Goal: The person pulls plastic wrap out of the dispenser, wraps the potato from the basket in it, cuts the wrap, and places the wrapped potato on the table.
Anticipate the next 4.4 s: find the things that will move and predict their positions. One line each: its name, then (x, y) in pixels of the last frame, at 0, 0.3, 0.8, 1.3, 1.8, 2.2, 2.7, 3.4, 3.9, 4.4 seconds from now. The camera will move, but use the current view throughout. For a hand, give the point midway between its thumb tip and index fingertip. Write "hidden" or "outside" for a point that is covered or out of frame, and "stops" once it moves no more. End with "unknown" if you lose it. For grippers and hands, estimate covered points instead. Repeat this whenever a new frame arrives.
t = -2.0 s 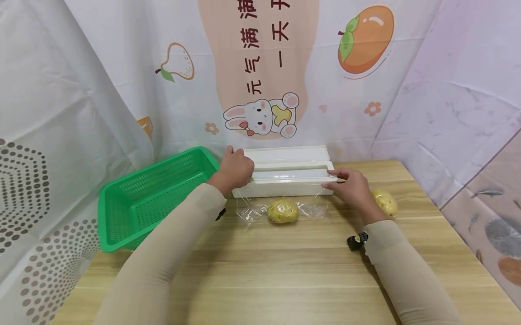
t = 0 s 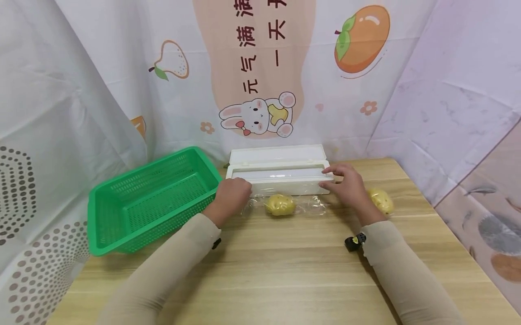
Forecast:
yellow potato: (280, 205) (280, 205) (280, 205) (280, 209) (279, 210) (280, 209) (280, 209) (280, 207) (281, 216) (283, 234)
clear plastic wrap sheet: (283, 205) (284, 204) (287, 205) (286, 208) (282, 209) (284, 209) (285, 210) (282, 207) (284, 217) (289, 238)
left hand: (243, 196) (245, 197) (253, 199) (255, 200) (253, 205) (252, 198) (254, 210) (267, 211) (267, 219) (269, 235)
right hand: (321, 179) (319, 183) (317, 196) (322, 214) (319, 218) (320, 219) (317, 219) (291, 204) (292, 217) (296, 239)

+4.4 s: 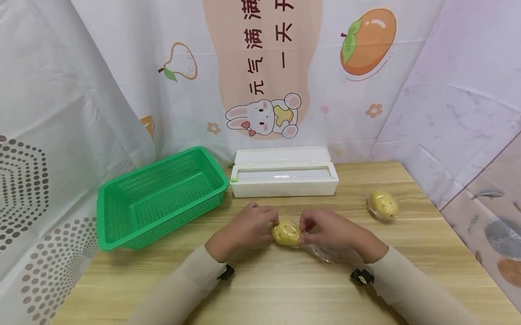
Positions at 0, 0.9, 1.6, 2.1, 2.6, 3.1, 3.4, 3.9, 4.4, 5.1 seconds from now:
clear plastic wrap sheet: (293, 237) (289, 242) (283, 238) (284, 232) (283, 225) (284, 227) (284, 228) stops
left hand: (273, 234) (274, 236) (276, 239) (279, 241) (283, 241) (283, 239) (281, 237) (280, 235) (279, 230) (282, 236)
right hand: (300, 239) (295, 245) (293, 248) (288, 241) (288, 242) (288, 242) (289, 239) (291, 235) stops

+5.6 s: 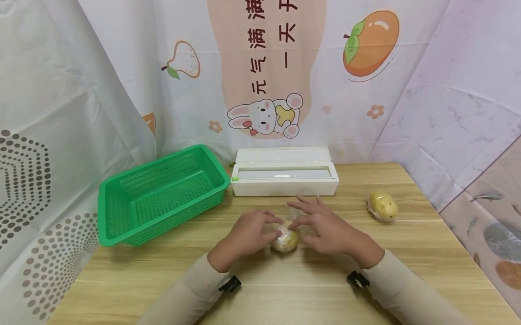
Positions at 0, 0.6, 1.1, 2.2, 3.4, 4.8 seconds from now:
clear plastic wrap sheet: (286, 235) (290, 236) (297, 251) (290, 240) (289, 235) (290, 241)
left hand: (281, 230) (275, 228) (273, 235) (281, 256) (286, 230) (287, 237)

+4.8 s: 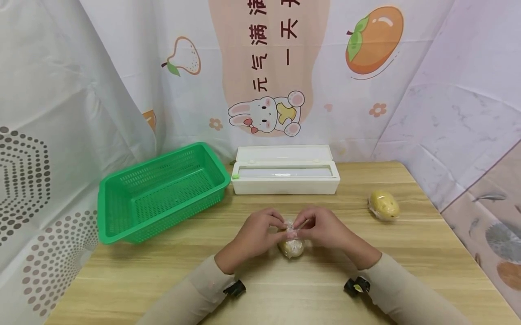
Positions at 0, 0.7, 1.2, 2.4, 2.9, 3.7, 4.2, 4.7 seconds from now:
yellow potato: (291, 243) (289, 242) (288, 243) (288, 230) (290, 226) (289, 228) (290, 234) (290, 235)
clear plastic wrap sheet: (291, 240) (289, 240) (288, 241) (288, 229) (290, 225) (289, 228) (290, 234) (290, 235)
right hand: (291, 235) (292, 231) (292, 233) (289, 233) (290, 229) (291, 222) (293, 228) (293, 226)

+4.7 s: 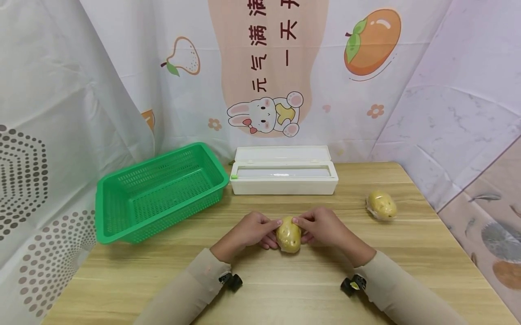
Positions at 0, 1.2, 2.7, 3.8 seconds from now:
yellow potato: (289, 235) (288, 234) (333, 215) (362, 205)
clear plastic wrap sheet: (289, 235) (288, 234) (333, 215) (362, 205)
left hand: (279, 230) (286, 234) (334, 216) (363, 206)
right hand: (292, 225) (379, 183) (386, 196) (387, 195)

